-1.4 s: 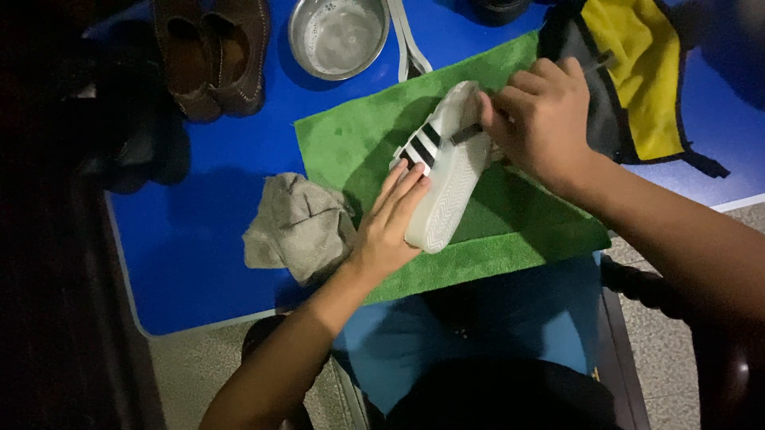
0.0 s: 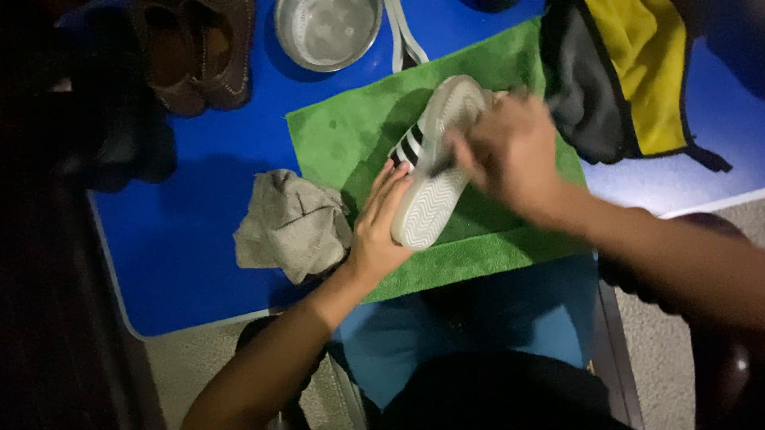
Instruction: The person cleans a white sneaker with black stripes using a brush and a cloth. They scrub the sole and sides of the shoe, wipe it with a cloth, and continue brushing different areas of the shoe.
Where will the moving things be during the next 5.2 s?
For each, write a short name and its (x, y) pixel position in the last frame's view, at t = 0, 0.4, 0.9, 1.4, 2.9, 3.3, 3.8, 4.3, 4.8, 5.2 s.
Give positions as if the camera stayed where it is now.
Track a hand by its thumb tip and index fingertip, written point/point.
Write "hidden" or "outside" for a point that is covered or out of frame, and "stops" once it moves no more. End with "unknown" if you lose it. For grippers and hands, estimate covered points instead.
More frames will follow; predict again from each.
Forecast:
white sneaker with black stripes: (435, 161) (441, 153) (432, 151) (432, 151) (432, 149) (429, 147) (431, 153) (411, 119) (378, 112) (374, 118)
black toothbrush: (496, 130) (474, 171) (475, 160) (483, 178) (480, 193) (465, 195) (471, 198) (475, 169) (469, 158) (457, 174)
left hand: (425, 224)/(410, 179) (425, 220)/(411, 175) (429, 214)/(403, 163) (430, 216)/(402, 161) (423, 214)/(398, 151) (405, 215)/(395, 150) (419, 215)/(397, 156) (403, 190)/(381, 152) (370, 170)/(357, 142) (362, 166)/(355, 140)
right hand: (455, 133)/(479, 154) (434, 171)/(460, 189) (438, 174)/(461, 181) (448, 178)/(458, 184) (435, 206)/(448, 208) (422, 217)/(451, 215) (432, 204)/(446, 207) (429, 208)/(446, 198) (429, 182)/(443, 174) (422, 190)/(436, 180)

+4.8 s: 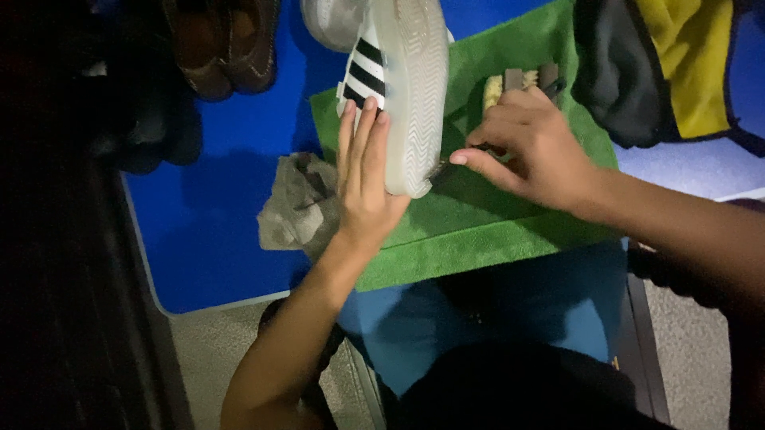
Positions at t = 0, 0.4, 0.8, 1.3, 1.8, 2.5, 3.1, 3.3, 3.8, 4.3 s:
white sneaker with black stripes: (403, 86) (399, 91) (401, 87) (442, 104) (460, 122) (460, 130) (447, 118) (445, 115) (437, 117) (444, 124)
black toothbrush: (495, 134) (483, 151) (490, 131) (517, 111) (511, 130) (519, 138) (505, 163) (507, 158) (521, 155) (520, 150)
left hand: (392, 147)/(381, 116) (385, 142)/(379, 113) (397, 144)/(374, 115) (433, 173)/(403, 132) (440, 191)/(417, 144) (446, 191)/(420, 143) (446, 186)/(414, 135) stops
right hand: (453, 159)/(468, 151) (446, 167)/(460, 158) (462, 149)/(480, 139) (472, 132)/(499, 124) (472, 145)/(508, 139) (469, 149)/(499, 148) (481, 153)/(477, 150) (474, 156)/(480, 159) (481, 158)/(490, 156) (477, 145)/(492, 148)

